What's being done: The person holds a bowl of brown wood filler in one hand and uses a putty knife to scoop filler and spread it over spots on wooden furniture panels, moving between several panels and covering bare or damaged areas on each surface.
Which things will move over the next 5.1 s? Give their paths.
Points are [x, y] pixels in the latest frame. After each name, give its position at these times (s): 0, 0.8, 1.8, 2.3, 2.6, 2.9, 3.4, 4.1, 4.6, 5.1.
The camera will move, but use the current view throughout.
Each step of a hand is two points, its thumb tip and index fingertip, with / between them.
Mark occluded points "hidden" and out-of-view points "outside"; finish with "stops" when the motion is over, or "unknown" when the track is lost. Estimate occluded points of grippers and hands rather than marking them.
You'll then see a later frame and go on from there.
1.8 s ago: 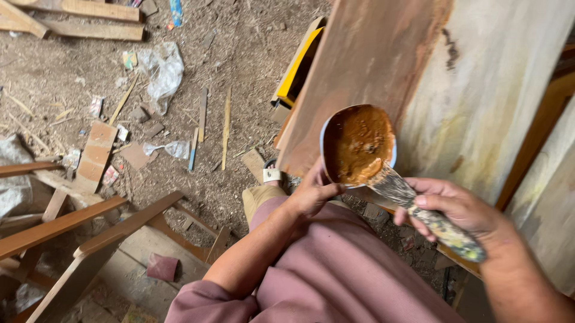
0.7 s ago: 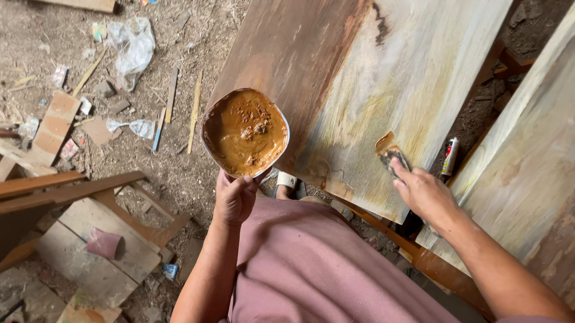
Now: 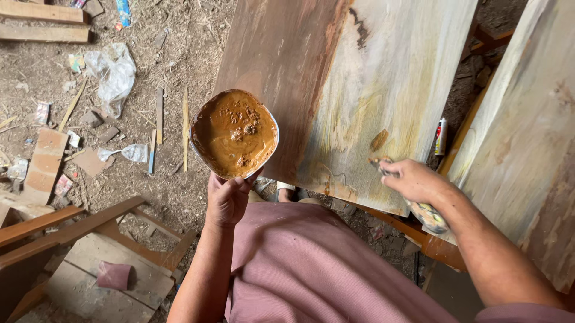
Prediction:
bowl of brown wood filler: [234, 135] [230, 138] [228, 146] [205, 155] [201, 155] [203, 154] [202, 149] [188, 144] [182, 158] [182, 158]
paint-stained putty knife: [410, 194] [478, 176] [450, 147] [423, 137] [416, 125] [403, 120] [407, 117] [432, 140] [422, 95] [425, 101]
left hand: [240, 176]/[236, 147] [238, 182]/[233, 151] [239, 191]/[230, 158] [220, 199]/[208, 165] [216, 198]/[206, 165] [217, 197]/[204, 165] [214, 193]/[205, 161] [203, 188]/[195, 156] [200, 200]/[190, 169] [200, 201]/[188, 168]
right hand: [384, 182]/[383, 167] [457, 154]/[441, 149] [443, 132]/[442, 111] [410, 119]/[404, 104] [402, 122]/[400, 102] [394, 131]/[390, 110] [390, 99]/[397, 83] [403, 126]/[399, 115] [412, 100]/[405, 78] [409, 88]/[412, 70]

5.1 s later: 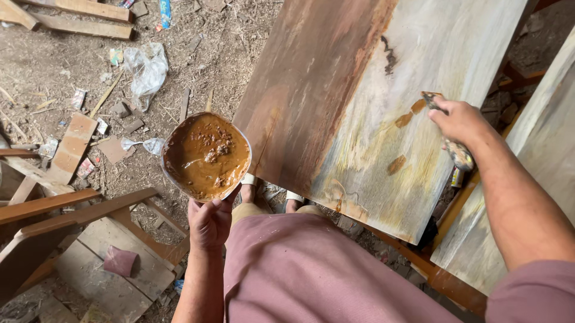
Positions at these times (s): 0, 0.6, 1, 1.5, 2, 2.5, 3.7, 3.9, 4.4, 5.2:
paint-stained putty knife: [447, 131] [456, 177] [449, 130] [452, 136] [461, 175] [413, 153] [392, 149] [389, 176] [383, 146] [388, 190]
right hand: [432, 116]/[437, 100] [424, 159]/[419, 144] [438, 128]/[442, 126] [432, 121]/[430, 107] [431, 155]/[424, 144] [396, 139]/[386, 124] [369, 137]/[367, 119] [368, 166]/[363, 149] [378, 151]/[362, 130] [364, 179]/[356, 162]

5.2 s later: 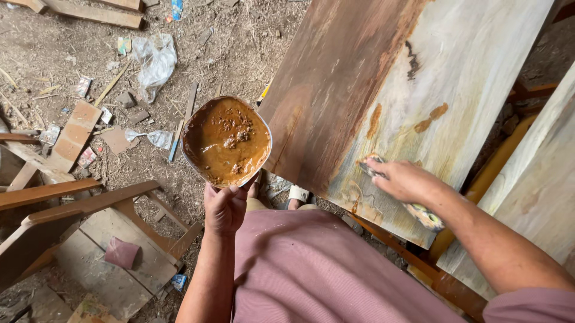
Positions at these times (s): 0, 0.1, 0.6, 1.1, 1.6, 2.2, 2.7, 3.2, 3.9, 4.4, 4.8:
bowl of brown wood filler: [226, 142] [223, 141] [224, 151] [224, 151] [222, 149] [223, 150] [214, 151] [218, 153] [224, 139] [211, 117] [229, 143]
paint-stained putty knife: [402, 193] [413, 195] [407, 155] [407, 179] [424, 161] [406, 145] [406, 142] [393, 144] [402, 189] [399, 151] [392, 150]
left hand: [234, 187]/[227, 155] [232, 187]/[225, 156] [234, 197]/[226, 165] [233, 194]/[227, 164] [231, 193]/[226, 164] [233, 193]/[226, 164] [227, 194]/[221, 166] [229, 195]/[223, 167] [228, 183]/[224, 152] [211, 164]/[210, 129] [235, 186]/[229, 154]
right hand: [378, 180]/[370, 164] [381, 179]/[371, 160] [400, 160]/[392, 152] [387, 167]/[383, 157] [402, 149]/[397, 129] [398, 151]/[391, 135] [401, 149]/[388, 130] [388, 152]/[374, 135] [376, 175]/[374, 175] [391, 158]/[386, 135] [385, 154]/[373, 138]

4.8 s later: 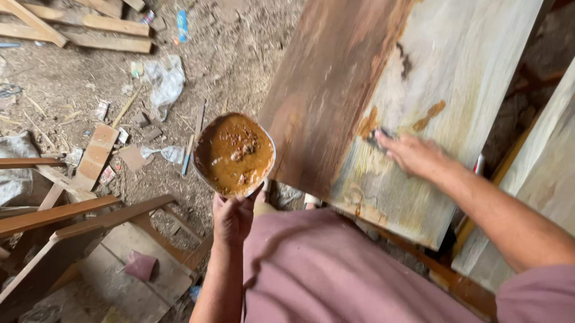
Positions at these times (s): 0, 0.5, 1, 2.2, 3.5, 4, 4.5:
bowl of brown wood filler: [234, 154] [229, 150] [228, 136] [277, 143] [295, 174] [292, 172] [290, 158]
paint-stained putty knife: [395, 151] [396, 168] [436, 184] [499, 147] [514, 192] [512, 182] [525, 220]
left hand: [241, 195]/[234, 165] [238, 191]/[231, 159] [237, 178]/[230, 148] [276, 183]/[271, 156] [304, 216]/[294, 189] [298, 215]/[289, 187] [298, 203]/[290, 176]
right hand: [388, 155]/[375, 141] [376, 153]/[369, 137] [408, 168]/[400, 151] [496, 119]/[486, 113] [496, 186]/[502, 186] [490, 162]/[490, 144] [476, 195]/[464, 174]

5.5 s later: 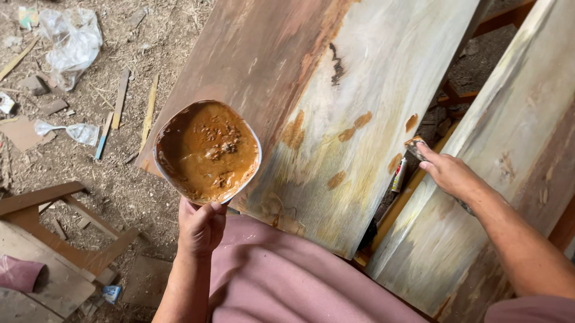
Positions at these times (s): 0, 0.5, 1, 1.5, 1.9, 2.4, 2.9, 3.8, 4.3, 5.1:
bowl of brown wood filler: [208, 153] [197, 157] [197, 156] [208, 140] [194, 148] [199, 142] [196, 149] [213, 140] [211, 143] [207, 144]
paint-stained putty knife: [438, 175] [435, 166] [444, 141] [439, 168] [439, 148] [439, 186] [430, 149] [431, 187] [432, 141] [433, 162]
left hand: [216, 204]/[206, 172] [208, 207]/[199, 172] [208, 206]/[201, 175] [215, 195]/[207, 163] [205, 200]/[195, 164] [209, 197]/[201, 162] [208, 203]/[199, 169] [219, 194]/[211, 161] [218, 195]/[208, 163] [215, 198]/[208, 164]
right hand: [420, 159]/[418, 135] [411, 148]/[413, 130] [435, 145]/[431, 120] [423, 153]/[422, 132] [418, 129]/[420, 114] [412, 167]/[407, 150] [419, 153]/[415, 130] [408, 169]/[403, 148] [422, 144]/[419, 131] [412, 149]/[412, 128]

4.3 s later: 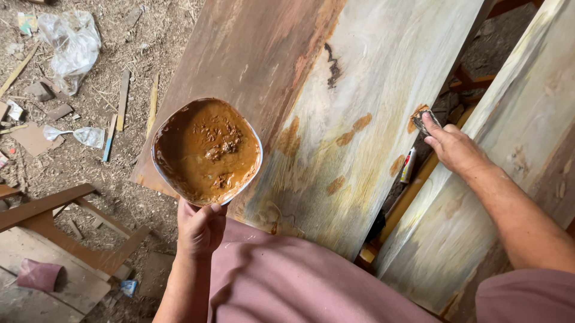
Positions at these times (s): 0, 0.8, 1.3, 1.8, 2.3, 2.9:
bowl of brown wood filler: [208, 152] [204, 153] [203, 151] [257, 144] [280, 142] [285, 144]
paint-stained putty knife: [439, 136] [440, 158] [451, 169] [359, 162] [360, 201] [357, 206]
left hand: [217, 204]/[206, 171] [214, 206]/[206, 173] [214, 205]/[205, 173] [255, 194]/[245, 153] [280, 193]/[266, 145] [284, 196]/[273, 149]
right hand: [428, 140]/[426, 125] [418, 145]/[418, 123] [433, 152]/[433, 131] [358, 176]/[339, 143] [327, 193]/[317, 159] [324, 195]/[315, 167]

